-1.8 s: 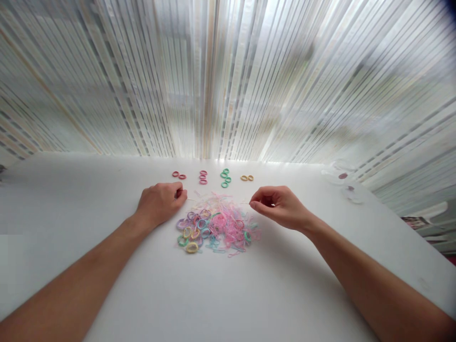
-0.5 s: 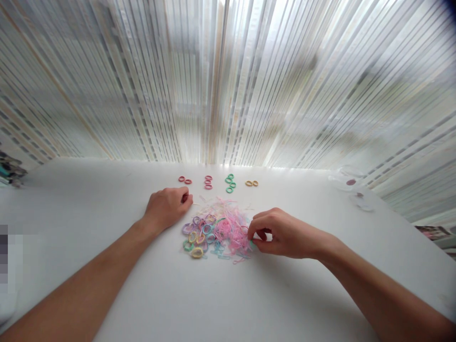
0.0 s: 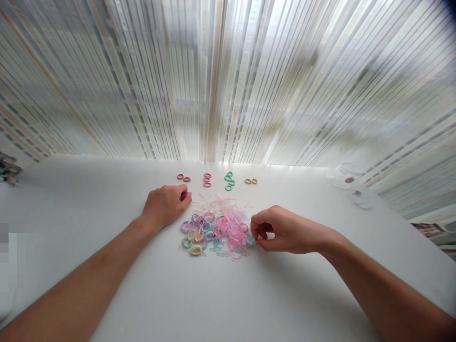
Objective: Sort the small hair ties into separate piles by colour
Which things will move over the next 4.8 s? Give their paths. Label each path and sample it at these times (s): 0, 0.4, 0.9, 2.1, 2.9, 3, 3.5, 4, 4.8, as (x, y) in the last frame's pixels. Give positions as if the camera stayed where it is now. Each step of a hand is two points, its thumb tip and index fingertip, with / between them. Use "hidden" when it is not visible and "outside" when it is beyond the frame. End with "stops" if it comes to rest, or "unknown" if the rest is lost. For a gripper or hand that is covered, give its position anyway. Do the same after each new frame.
green hair tie: (252, 239) (253, 235) (257, 237) (252, 201) (232, 164) (232, 163) (233, 171) (230, 175) (228, 175)
right hand: (267, 241)/(262, 244) (266, 236)/(261, 235) (269, 240)/(264, 241) (250, 202)/(252, 196) (233, 165)/(233, 163) (233, 162)/(233, 162) (235, 171)/(236, 173) (235, 173)/(234, 175) (235, 191)/(234, 194)

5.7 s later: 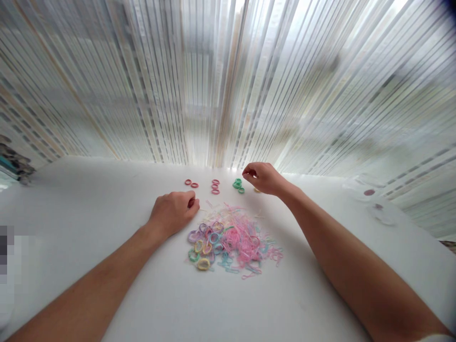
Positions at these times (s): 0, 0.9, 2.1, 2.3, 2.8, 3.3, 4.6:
right hand: (246, 177)/(244, 179) (256, 184)/(258, 186) (268, 203)/(267, 209) (267, 203)/(266, 209) (267, 203)/(266, 209) (267, 203)/(266, 210) (266, 212)/(265, 218)

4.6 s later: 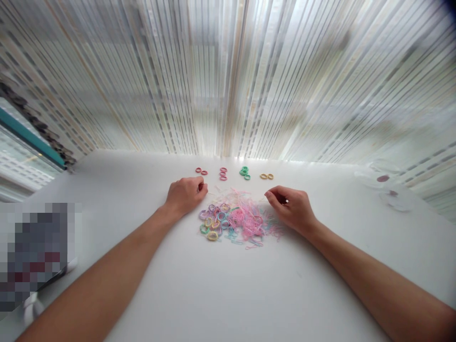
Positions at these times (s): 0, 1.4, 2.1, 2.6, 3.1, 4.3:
blue hair tie: (225, 224) (225, 224) (225, 224) (225, 224) (237, 219) (286, 177)
left hand: (204, 185)/(200, 191) (200, 196)/(197, 202) stops
right hand: (269, 195)/(269, 200) (268, 194)/(268, 202) (230, 223)/(222, 222) (230, 228)/(225, 230) (241, 220)/(237, 222) (291, 177)/(291, 174)

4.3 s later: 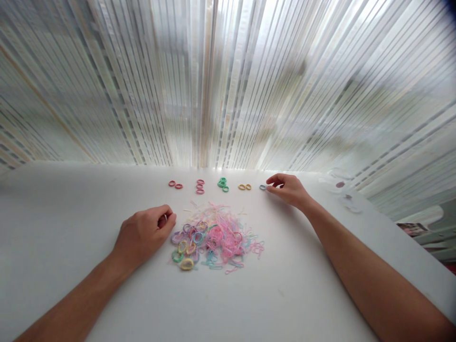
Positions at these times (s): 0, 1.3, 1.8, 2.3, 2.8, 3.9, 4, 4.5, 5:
blue hair tie: (197, 237) (197, 237) (197, 237) (197, 237) (199, 240) (203, 238) (203, 237) (207, 231) (212, 225)
right hand: (268, 187)/(267, 184) (247, 190)/(249, 190) (229, 211)/(229, 213) (207, 240)/(199, 243) (205, 245)/(199, 246) (206, 243)/(203, 244) (206, 240)/(203, 240) (210, 231)/(206, 234) (212, 225)/(211, 228)

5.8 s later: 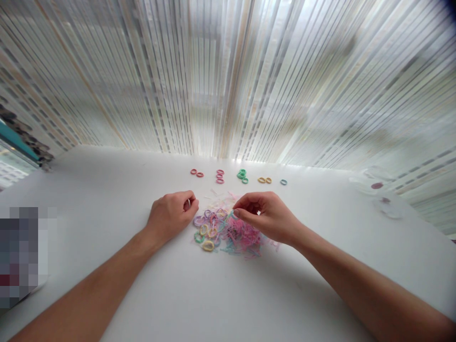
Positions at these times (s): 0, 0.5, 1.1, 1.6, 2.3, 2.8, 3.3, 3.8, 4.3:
blue hair tie: (234, 214) (244, 204) (266, 183) (292, 174) (285, 179) stops
right hand: (237, 214)/(234, 216) (244, 204)/(243, 206) (266, 182)/(267, 185) (292, 174)/(293, 176) (290, 177)/(288, 179) (292, 169)/(291, 176) (256, 188)/(258, 197) (242, 205)/(243, 213) (246, 199)/(250, 209)

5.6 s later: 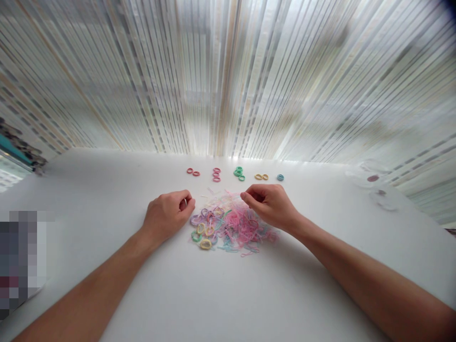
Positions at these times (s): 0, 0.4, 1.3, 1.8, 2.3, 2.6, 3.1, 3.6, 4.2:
pale lavender-blue hair tie: (214, 240) (214, 240) (214, 240) (214, 240) (214, 240) (214, 240) (214, 240) (212, 240) (217, 231)
right hand: (243, 195)/(251, 206) (244, 194)/(251, 205) (243, 195)/(251, 206) (243, 195)/(251, 206) (237, 207)/(242, 216) (225, 244)/(221, 249) (221, 244)/(215, 247) (215, 242)/(215, 245) (223, 233)/(222, 237)

